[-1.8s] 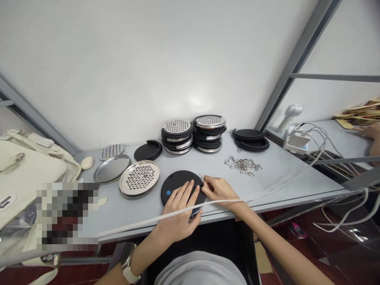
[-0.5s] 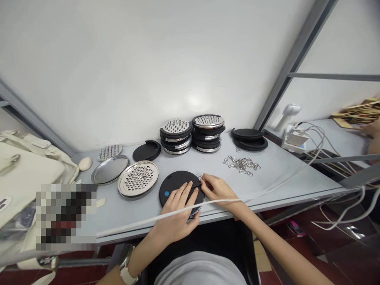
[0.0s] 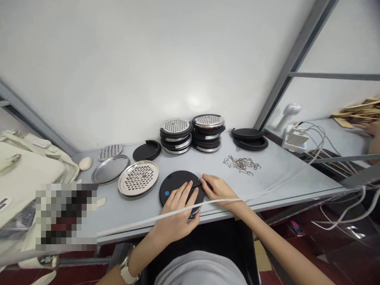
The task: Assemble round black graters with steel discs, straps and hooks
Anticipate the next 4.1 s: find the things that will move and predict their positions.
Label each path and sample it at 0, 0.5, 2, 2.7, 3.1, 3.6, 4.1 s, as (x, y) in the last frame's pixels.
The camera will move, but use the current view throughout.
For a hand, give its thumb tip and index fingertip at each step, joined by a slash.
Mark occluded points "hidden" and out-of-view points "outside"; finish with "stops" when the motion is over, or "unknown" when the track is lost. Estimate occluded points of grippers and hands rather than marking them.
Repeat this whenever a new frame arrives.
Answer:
left hand: (196, 210)/(200, 189) (223, 242)/(232, 223) (192, 216)/(197, 192) stops

